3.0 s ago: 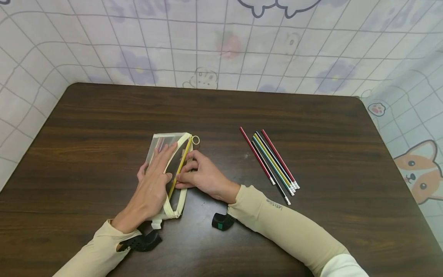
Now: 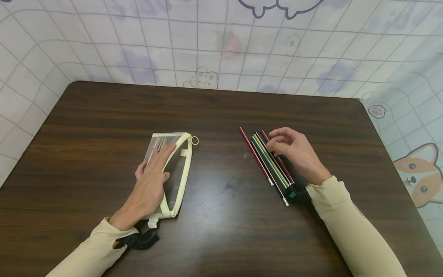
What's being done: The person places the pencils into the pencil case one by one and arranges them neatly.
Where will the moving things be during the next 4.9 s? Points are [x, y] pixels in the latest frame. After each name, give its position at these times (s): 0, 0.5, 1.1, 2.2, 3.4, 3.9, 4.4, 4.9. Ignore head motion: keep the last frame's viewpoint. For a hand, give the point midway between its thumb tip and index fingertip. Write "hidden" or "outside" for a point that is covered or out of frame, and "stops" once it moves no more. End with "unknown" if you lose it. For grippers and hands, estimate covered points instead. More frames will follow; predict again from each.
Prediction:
dark blue striped pencil: [274, 159] [274, 159] [274, 159] [274, 161] [269, 160] [245, 164] [217, 165] [194, 169]
right hand: [266, 141] [268, 143] [268, 150] [268, 152] [264, 149] [244, 153] [219, 154] [200, 158]

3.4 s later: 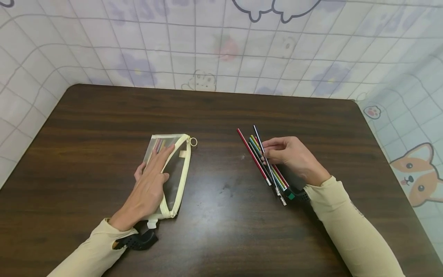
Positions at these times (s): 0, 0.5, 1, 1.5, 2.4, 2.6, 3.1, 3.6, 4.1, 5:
dark blue striped pencil: [267, 160] [243, 164] [216, 165] [193, 169] [176, 168] hidden hidden hidden hidden hidden
right hand: [261, 150] [241, 153] [217, 155] [198, 159] [179, 166] [177, 168] [194, 160] [224, 143] [250, 138] [264, 145]

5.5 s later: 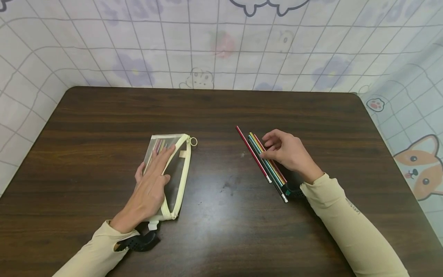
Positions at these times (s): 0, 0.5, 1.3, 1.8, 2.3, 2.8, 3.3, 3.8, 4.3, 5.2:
yellow pencil: [269, 161] [269, 160] [269, 159] [261, 162] [245, 164] [221, 169] [198, 167] [182, 168] [175, 169] hidden
right hand: [260, 149] [260, 150] [262, 150] [255, 147] [242, 148] [221, 152] [204, 151] [189, 155] [180, 162] [192, 155]

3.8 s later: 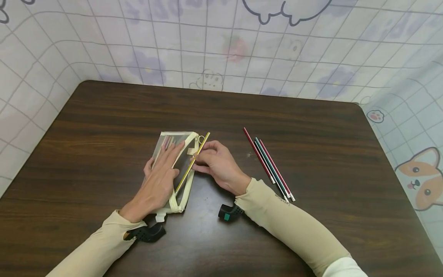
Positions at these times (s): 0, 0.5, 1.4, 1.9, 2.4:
right hand: [199, 152] [190, 159] [201, 152] [234, 139] [262, 140]

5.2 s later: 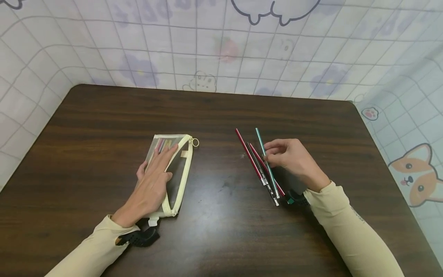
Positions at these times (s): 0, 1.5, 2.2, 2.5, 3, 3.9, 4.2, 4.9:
teal striped pencil: [267, 162] [195, 162] [177, 168] hidden hidden hidden hidden hidden
right hand: [262, 153] [197, 152] [180, 167] [178, 167] [202, 156] [259, 145] [261, 154] [260, 163]

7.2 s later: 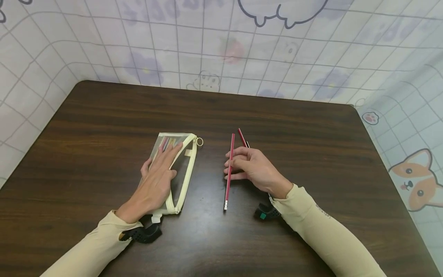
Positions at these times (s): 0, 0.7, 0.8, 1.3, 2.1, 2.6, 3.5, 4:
red striped pencil: [229, 172] [201, 167] [198, 167] [187, 169] hidden hidden hidden hidden
right hand: [228, 160] [204, 156] [201, 156] [190, 160] [184, 164] [200, 155] [246, 144] [261, 146]

